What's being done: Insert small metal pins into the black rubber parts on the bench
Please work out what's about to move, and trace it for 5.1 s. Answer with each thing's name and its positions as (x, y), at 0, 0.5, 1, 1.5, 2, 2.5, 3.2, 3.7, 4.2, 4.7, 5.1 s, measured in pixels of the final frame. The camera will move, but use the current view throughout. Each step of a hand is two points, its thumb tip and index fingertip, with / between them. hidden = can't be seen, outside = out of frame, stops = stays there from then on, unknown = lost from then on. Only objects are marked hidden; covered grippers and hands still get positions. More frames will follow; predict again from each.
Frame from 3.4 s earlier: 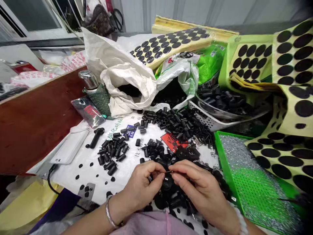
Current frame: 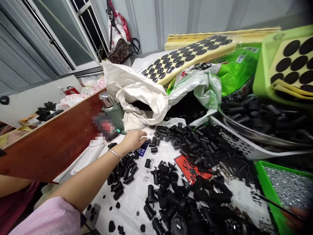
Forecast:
thin metal pin: hidden hidden (242, 205) (186, 201) (182, 207) (174, 223) (172, 218) hidden hidden hidden hidden
round black disc: hidden hidden (176, 170) (180, 201) (164, 201) (165, 209) (167, 213) (171, 219) (179, 222) (177, 213) (177, 224)
left hand: (146, 138)/(147, 136) (175, 120)/(173, 117) (175, 168)/(170, 165) (176, 197)/(180, 184) (163, 212)/(168, 187) (159, 208)/(174, 198) (165, 203)/(175, 205) (168, 215)/(182, 208) (171, 217)/outside (173, 211)/(175, 230) (172, 220)/outside

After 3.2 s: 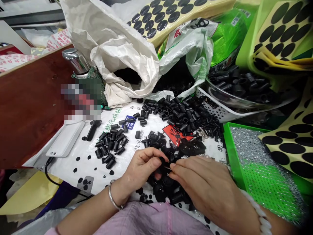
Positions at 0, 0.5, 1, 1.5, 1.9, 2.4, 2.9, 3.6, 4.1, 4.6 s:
thin metal pin: (168, 169) hidden hidden hidden hidden (181, 166) hidden hidden hidden (179, 175)
round black disc: (162, 167) (166, 171) (173, 171) (171, 165) (170, 173) (176, 166) (174, 170) (170, 175) (173, 176) (173, 173)
black cylindrical rubber part: hidden hidden hidden hidden hidden hidden (132, 143) (161, 173) (165, 176) (165, 172)
left hand: (162, 159)/(168, 161) (163, 169)/(173, 161) (166, 170)/(165, 182) (167, 165)/(169, 177) (166, 172)/(166, 183) (149, 162)/(152, 155) (134, 146)/(133, 141) (160, 172)/(168, 172) (165, 172)/(173, 178) (162, 171)/(170, 168)
right hand: (178, 173)/(170, 172) (173, 166)/(170, 169) (174, 178)/(168, 159) (171, 178)/(171, 151) (180, 178)/(174, 168) (185, 171)/(181, 164) unknown

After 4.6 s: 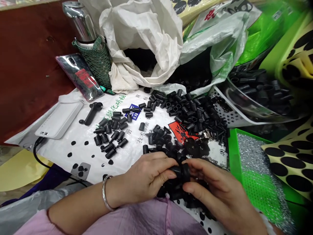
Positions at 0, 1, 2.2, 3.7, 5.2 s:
thin metal pin: (193, 178) (189, 177) hidden hidden (212, 193)
round black disc: (185, 174) (183, 175) (179, 168) (197, 200) (205, 193)
black cylindrical rubber part: (176, 171) (172, 171) (170, 169) (187, 196) (190, 187)
left hand: (173, 170)/(180, 168) (169, 171)/(174, 172) (172, 166)/(174, 175) (191, 200)/(191, 204) (193, 194)/(199, 186)
right hand: (185, 183)/(183, 167) (183, 183)/(176, 162) (189, 190)/(179, 159) (209, 212)/(198, 190) (217, 205)/(214, 192)

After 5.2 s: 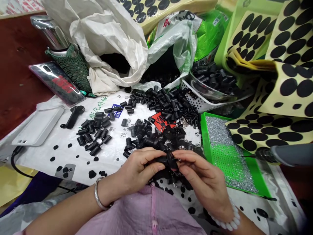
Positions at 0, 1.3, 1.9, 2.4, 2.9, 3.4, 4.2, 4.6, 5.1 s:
thin metal pin: (177, 160) (178, 167) (178, 163) (173, 164) (163, 159) (167, 159) (172, 160) hidden hidden
round black disc: (172, 161) (178, 166) (175, 162) (168, 163) (163, 167) (164, 168) (168, 160) (165, 166) (162, 164)
black cylindrical rubber part: (162, 161) (160, 161) (160, 163) (158, 162) (154, 163) (155, 165) (157, 157) (155, 162) (152, 161)
left hand: (163, 165)/(169, 158) (161, 166)/(168, 158) (161, 170)/(169, 160) (159, 166)/(165, 156) (154, 164)/(161, 157) (158, 168)/(162, 161) (158, 161)/(164, 154) (157, 166)/(164, 160) (154, 166)/(163, 156)
right hand: (181, 168)/(177, 158) (169, 179)/(174, 153) (178, 173)/(174, 151) (177, 169)/(171, 161) (173, 175)/(166, 172) (174, 170)/(169, 170) (172, 168)/(172, 152) (175, 173)/(164, 158) (170, 177)/(166, 155)

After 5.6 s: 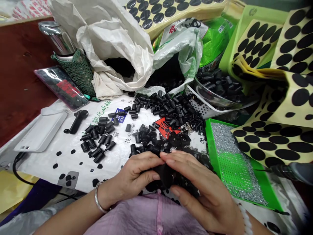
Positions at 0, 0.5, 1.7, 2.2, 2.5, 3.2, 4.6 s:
thin metal pin: hidden hidden (178, 165) (172, 164) (173, 159) (182, 159) hidden
round black disc: (167, 175) (170, 172) (172, 164) (168, 164) (168, 161) (175, 159) (162, 159)
black cylindrical rubber part: (157, 170) (159, 169) (161, 162) (158, 161) (159, 161) (162, 157) (172, 164)
left hand: (160, 175)/(171, 165) (161, 174)/(169, 166) (163, 169)/(168, 157) (161, 165)/(167, 156) (162, 167)/(167, 157) (161, 162)/(170, 150) (160, 157)/(170, 147)
right hand: (179, 187)/(168, 164) (180, 175)/(173, 173) (180, 168)/(175, 164) (176, 163)/(173, 164) (177, 165)/(172, 164) (164, 164)/(161, 154) (172, 169)/(172, 161)

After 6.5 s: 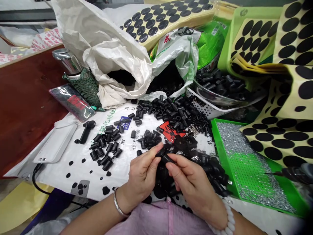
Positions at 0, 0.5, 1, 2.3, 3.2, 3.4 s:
round black disc: (161, 153) (153, 147) (154, 145) (166, 157) (175, 184) (175, 183)
black cylindrical rubber part: (168, 159) (160, 154) (161, 151) (164, 170) (164, 179) (165, 180)
left hand: (157, 159)/(163, 145) (152, 152)/(156, 140) (153, 152)/(155, 138) (160, 167)/(170, 159) (169, 191)/(179, 172) (172, 195)/(179, 168)
right hand: (169, 164)/(162, 158) (162, 159)/(160, 147) (162, 154)/(157, 147) (174, 171)/(169, 165) (188, 187)/(180, 184) (186, 185)/(178, 182)

